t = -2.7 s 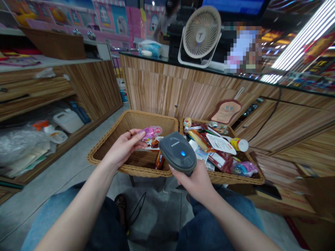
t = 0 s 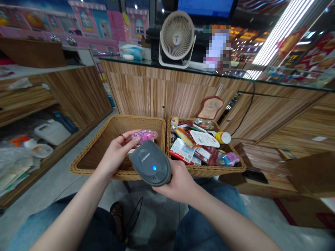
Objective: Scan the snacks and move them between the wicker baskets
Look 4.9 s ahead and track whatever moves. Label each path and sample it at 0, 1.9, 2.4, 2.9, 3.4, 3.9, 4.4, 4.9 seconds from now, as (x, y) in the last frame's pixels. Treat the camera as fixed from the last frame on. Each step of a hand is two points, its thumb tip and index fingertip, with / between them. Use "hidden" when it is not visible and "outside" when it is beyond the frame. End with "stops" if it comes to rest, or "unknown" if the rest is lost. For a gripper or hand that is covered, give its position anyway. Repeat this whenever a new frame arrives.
gray barcode scanner: (151, 163) hidden (174, 144) (169, 146) (164, 149) (161, 151) stops
pink candy packet: (145, 135) (204, 158) stops
orange snack packet: (146, 163) (146, 163) (146, 163) (141, 152) (131, 139) (121, 143) (124, 151) (130, 142)
left hand: (141, 138)/(140, 132) (142, 151)/(149, 146) (155, 149)/(157, 144) (134, 153)/(139, 148) (134, 140)/(127, 129) (124, 132)/(120, 135) (129, 135)/(130, 133) (138, 142)/(134, 135)

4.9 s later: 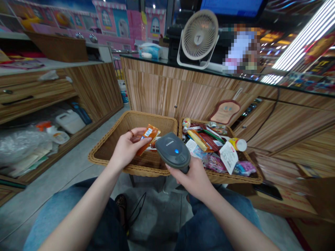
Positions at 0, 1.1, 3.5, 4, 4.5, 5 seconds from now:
gray barcode scanner: (173, 151) (168, 156) (185, 146) (182, 148) (176, 153) (174, 159)
orange snack packet: (148, 138) (149, 136) (205, 139) stops
white and orange Dove chocolate box: (151, 146) (151, 146) hidden (144, 127) (130, 119) (133, 120)
right hand: (168, 166)/(170, 167) (166, 170)/(166, 166) (178, 160)/(183, 165) (175, 162)/(181, 168) (167, 168)/(169, 168) (167, 178)/(168, 176)

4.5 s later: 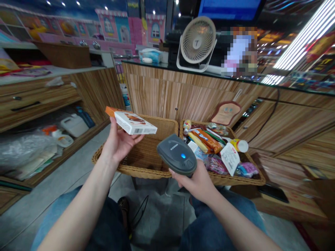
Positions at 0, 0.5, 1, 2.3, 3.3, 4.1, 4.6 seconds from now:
gray barcode scanner: (177, 155) (175, 161) (174, 162) (179, 186) (293, 179) (284, 178) (270, 174)
white and orange Dove chocolate box: (132, 122) (135, 123) (135, 123) (221, 134) (263, 148) (263, 148) (241, 133)
left hand: (112, 114)/(134, 117) (114, 118)/(136, 118) (114, 118)/(135, 118) (214, 135)/(219, 126) (253, 163)/(236, 136) (203, 132)/(217, 127) (183, 123)/(189, 118)
right hand: (168, 170)/(170, 169) (168, 180)/(169, 177) (168, 181)/(167, 176) (180, 219)/(188, 189) (268, 179)/(254, 171) (261, 179)/(251, 174) (252, 180)/(241, 177)

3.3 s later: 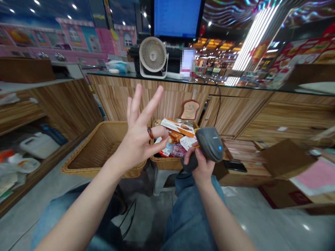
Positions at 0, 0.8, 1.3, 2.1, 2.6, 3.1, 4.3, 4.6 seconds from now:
gray barcode scanner: (209, 145) (207, 147) (201, 146) (181, 152) (174, 157) (181, 156) (186, 153) (181, 152)
white and orange Dove chocolate box: (178, 127) (178, 127) (166, 120) (146, 118) (153, 123) (132, 126) (126, 145) (126, 145)
clear pack of colorful candy: (157, 125) (157, 125) (157, 125) (157, 125) (157, 125) (157, 125) (156, 124) (149, 134)
left hand: (172, 137)/(165, 123) (168, 128)/(177, 122) (147, 123)/(151, 118) (135, 125)/(137, 125) (144, 124)/(144, 128) (126, 129)/(122, 132) (153, 124)/(152, 122) (140, 134)/(140, 131)
right hand: (196, 149)/(193, 147) (194, 150)/(191, 150) (191, 153)/(187, 154) (172, 164)/(175, 171) (171, 169)/(171, 169) (173, 167)/(176, 170) (175, 163)/(178, 169) (172, 163)/(175, 167)

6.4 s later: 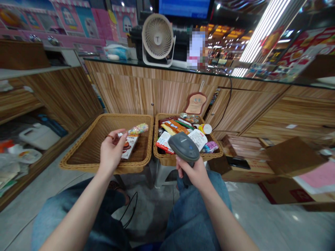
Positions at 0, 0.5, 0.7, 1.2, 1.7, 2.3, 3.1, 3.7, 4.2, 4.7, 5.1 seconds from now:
gray barcode scanner: (184, 149) (193, 148) (195, 148) (193, 148) (186, 148) (173, 152) (173, 153) (177, 159) (184, 165) (183, 163) (179, 157)
small white and red chocolate box: (165, 142) (165, 142) (165, 142) (168, 142) (151, 134) (144, 132) (136, 130) (139, 154) stops
white oval snack tub: (198, 139) (198, 139) (198, 139) (198, 139) (198, 139) (198, 139) (198, 139) (198, 139) (201, 140) (191, 134) (160, 130)
left hand: (128, 134)/(125, 130) (155, 147)/(153, 130) (163, 152)/(167, 129) (160, 150)/(168, 129) (147, 143)/(146, 120) (142, 141)/(137, 122) (138, 138)/(126, 121) (159, 140)/(158, 125) (195, 149)/(186, 134) (177, 142)/(177, 127) (149, 142)/(145, 126)
right hand: (175, 157)/(178, 168) (181, 157)/(181, 164) (183, 156)/(183, 163) (182, 157)/(183, 165) (176, 158)/(179, 167) (167, 163)/(173, 168) (167, 164)/(173, 168) (171, 173)/(176, 176) (178, 181)/(176, 170) (176, 179)/(177, 175) (172, 171)/(176, 174)

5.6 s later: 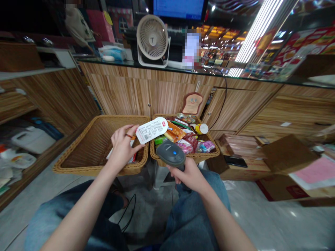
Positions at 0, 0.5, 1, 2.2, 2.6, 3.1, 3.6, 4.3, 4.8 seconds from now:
orange snack packet: (175, 130) (175, 130) (175, 130) (174, 129) (165, 129) (166, 127) (154, 128) (149, 134) (149, 135)
white oval snack tub: (152, 130) (152, 130) (142, 126) (108, 155) stops
left hand: (141, 142)/(138, 126) (140, 141)/(138, 126) (141, 139)/(131, 123) (177, 133)/(177, 132) (167, 134)/(164, 129) (165, 134)/(162, 127) (150, 133)/(152, 123) (146, 135)/(149, 132) (147, 135)/(149, 133)

